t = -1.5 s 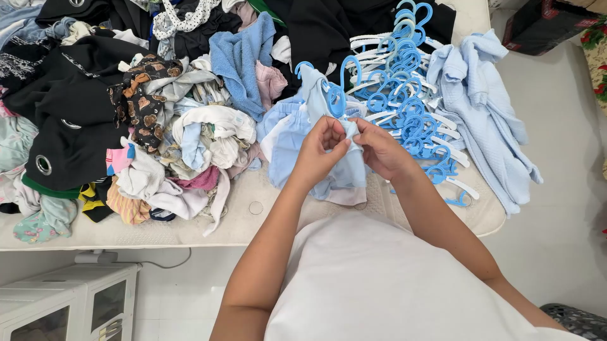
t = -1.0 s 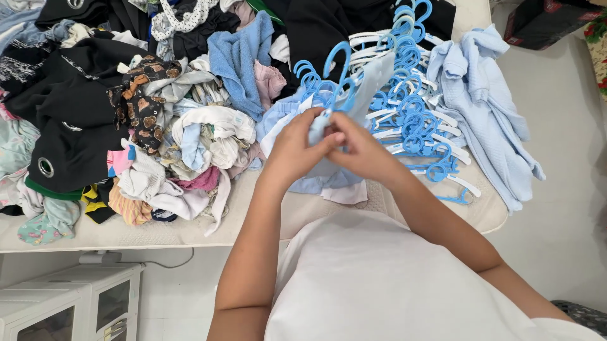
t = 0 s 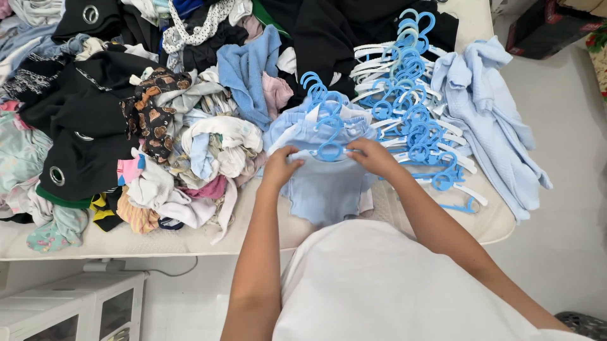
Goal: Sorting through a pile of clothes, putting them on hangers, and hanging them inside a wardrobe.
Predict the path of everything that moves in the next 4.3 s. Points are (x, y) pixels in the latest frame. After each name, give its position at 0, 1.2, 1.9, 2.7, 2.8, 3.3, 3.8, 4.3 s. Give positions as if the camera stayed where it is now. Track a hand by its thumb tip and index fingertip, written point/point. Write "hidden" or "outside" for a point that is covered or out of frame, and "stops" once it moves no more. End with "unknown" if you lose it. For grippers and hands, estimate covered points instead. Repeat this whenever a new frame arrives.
light blue baby shirt: (326, 185) (325, 177) (322, 179) (318, 198) stops
blue and white plastic hanger: (329, 152) (327, 138) (328, 135) (321, 140) stops
white baby garment: (227, 131) (227, 131) (227, 131) (200, 130) (201, 128) (275, 147) (302, 163) (334, 201)
left hand: (302, 163)/(298, 152) (288, 162)/(279, 144) (300, 173)/(286, 153) (238, 151)/(221, 133) (243, 146)/(230, 128) (284, 178)/(283, 161) (261, 217)/(253, 201) (300, 240)/(272, 215)
right hand: (348, 153)/(347, 148) (349, 144)/(351, 121) (339, 151)/(339, 126) (320, 161)/(325, 140) (316, 159)/(319, 140) (297, 159)/(304, 138) (350, 129)/(352, 108) (357, 180)/(341, 172)

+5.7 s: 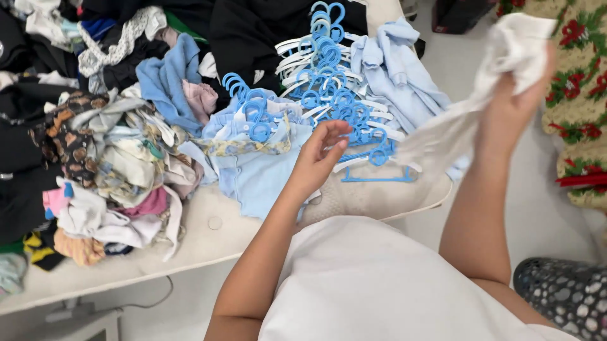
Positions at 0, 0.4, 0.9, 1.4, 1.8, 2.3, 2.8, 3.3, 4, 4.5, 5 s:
white baby garment: (488, 85) (396, 67) (413, 102) stops
black bear-print baby shirt: (71, 133) (71, 133) (71, 133) (80, 137) (99, 140) (177, 155) (246, 162) (267, 163) (238, 162) (240, 164) (256, 184)
blue and white plastic hanger: (377, 161) (377, 161) (377, 161) (377, 161) (377, 161) (377, 161) (377, 161) (377, 161) (377, 161) (377, 161) (365, 161)
left hand: (346, 146)/(347, 125) (301, 164)/(300, 153) (225, 202)/(225, 193) (111, 169)/(96, 160) (88, 178)/(78, 174) (92, 163)/(74, 149) (187, 190)/(174, 152) (219, 158)/(221, 153) (193, 181)/(195, 170) (165, 178)/(165, 169) (205, 169)/(208, 162)
right hand: (506, 74)/(536, 44) (377, 74)/(396, 44) (249, 176)/(238, 169) (156, 191)/(146, 185) (142, 158)/(140, 120) (235, 134)/(225, 123) (286, 106)/(286, 95) (278, 125)/(272, 105) (285, 109)/(270, 106) (273, 105)/(266, 91) (358, 143)/(358, 141)

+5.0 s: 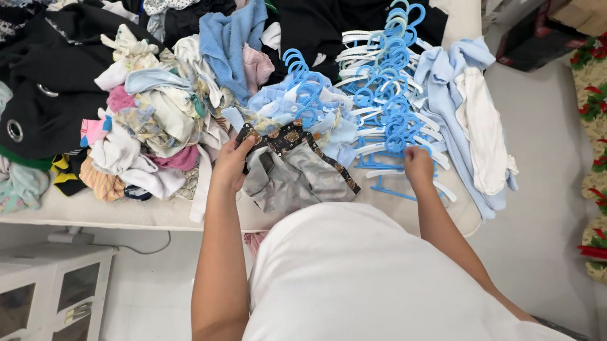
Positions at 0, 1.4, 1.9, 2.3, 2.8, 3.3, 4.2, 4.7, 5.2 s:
black bear-print baby shirt: (296, 166) (310, 148) (261, 149) (279, 149) (291, 143) (294, 117) (296, 134) (279, 132) (297, 135)
blue and white plastic hanger: (408, 172) (297, 101) (292, 117) (323, 148) (270, 117) (261, 106) (286, 118) (284, 102) (320, 82)
left hand: (253, 137)/(256, 132) (298, 136)/(289, 118) (227, 127)/(231, 112) (241, 139)/(252, 121) (211, 130)/(214, 119) (212, 134)/(207, 124) (237, 133)/(233, 122) (294, 136)/(285, 126) (225, 143)/(219, 131)
right hand: (406, 151)/(406, 150) (315, 118)/(316, 114) (366, 70)/(360, 68) (290, 137)/(281, 109) (342, 98)/(334, 102) (358, 76)/(350, 73) (329, 117)/(325, 102) (314, 120)/(313, 107) (349, 91)/(357, 98)

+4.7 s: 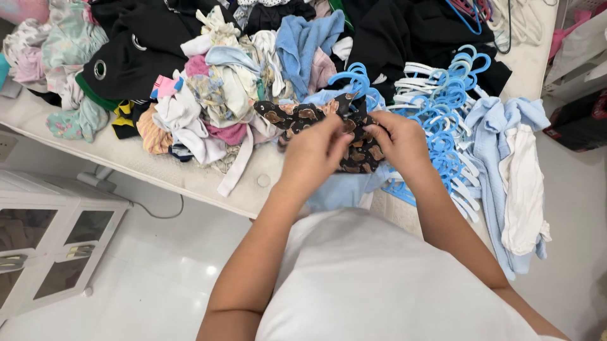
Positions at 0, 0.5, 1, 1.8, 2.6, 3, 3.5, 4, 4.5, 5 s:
black bear-print baby shirt: (332, 128) (347, 135) (354, 137) (328, 146) (327, 156) (325, 154) (325, 158) (326, 163) stops
blue and white plastic hanger: (353, 98) (391, 89) (357, 99) (340, 109) (331, 129) (327, 136) (328, 147) (328, 150) (332, 147) (332, 141)
left hand: (347, 134)/(341, 123) (284, 122)/(282, 110) (311, 137)/(305, 111) (313, 128)/(314, 124) (322, 135)/(319, 128) (325, 140)/(320, 134) (314, 137)/(317, 134) (304, 149)/(304, 147) (310, 151)/(310, 150) (313, 147)/(313, 139)
right hand: (367, 127)/(369, 115) (407, 111)/(412, 120) (383, 122)/(386, 122) (346, 118)/(353, 113) (339, 132)/(338, 128) (337, 137)/(333, 137) (345, 135)/(340, 141) (344, 142)/(340, 139) (353, 150)/(350, 141) (353, 159)/(351, 155)

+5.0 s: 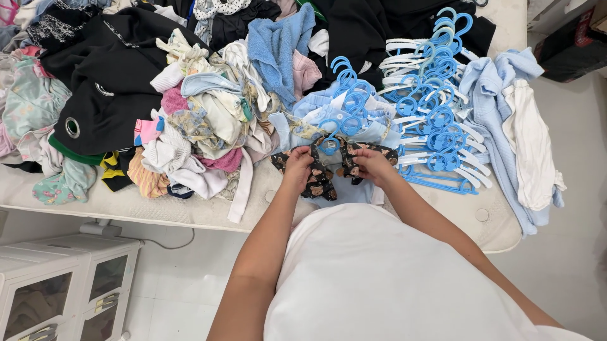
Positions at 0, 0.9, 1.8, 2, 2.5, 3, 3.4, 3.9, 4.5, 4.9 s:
left hand: (311, 157)/(309, 147) (308, 158)/(309, 156) (331, 164)/(335, 163) (332, 161)/(335, 161) (332, 159)/(335, 163) (336, 165)/(342, 161) (337, 182)/(345, 164) (317, 168)/(320, 159) (327, 153)/(331, 148) (335, 157)/(335, 154)
right hand: (354, 159)/(351, 155) (364, 147)/(356, 144) (357, 147)/(350, 145) (353, 159)/(347, 159) (351, 162)/(342, 158) (341, 161)/(342, 159) (346, 162)/(344, 163) (343, 168)/(343, 171) (346, 162)/(347, 166) (345, 160)/(347, 165)

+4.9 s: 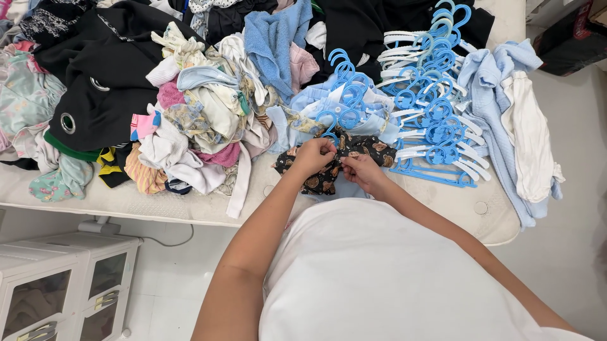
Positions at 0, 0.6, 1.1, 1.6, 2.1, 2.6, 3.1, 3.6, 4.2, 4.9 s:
black bear-print baby shirt: (335, 159) (336, 159) (336, 157) (336, 156) (336, 157) (335, 158) (333, 156) (329, 163) (331, 143) (343, 114)
blue and white plastic hanger: (329, 135) (329, 138) (328, 138) (328, 140) (327, 139) (325, 140) (323, 138) (326, 142) (343, 121) (359, 81)
left hand: (332, 156)/(332, 153) (332, 158)/(331, 153) (332, 159)/(331, 156) (334, 159)/(332, 155) (329, 160)/(325, 160) (329, 159)/(324, 158) (326, 155)/(321, 157) (299, 158)/(297, 154) (292, 127)/(295, 117) (265, 101)/(262, 89)
right hand: (342, 158)/(344, 164) (343, 157)/(343, 160) (338, 160)/(341, 161) (338, 158)/(336, 159) (335, 160)/(333, 160) (334, 160)/(333, 161) (334, 157)/(334, 160) (356, 153)/(354, 139) (368, 124)/(361, 101) (380, 82)/(377, 64)

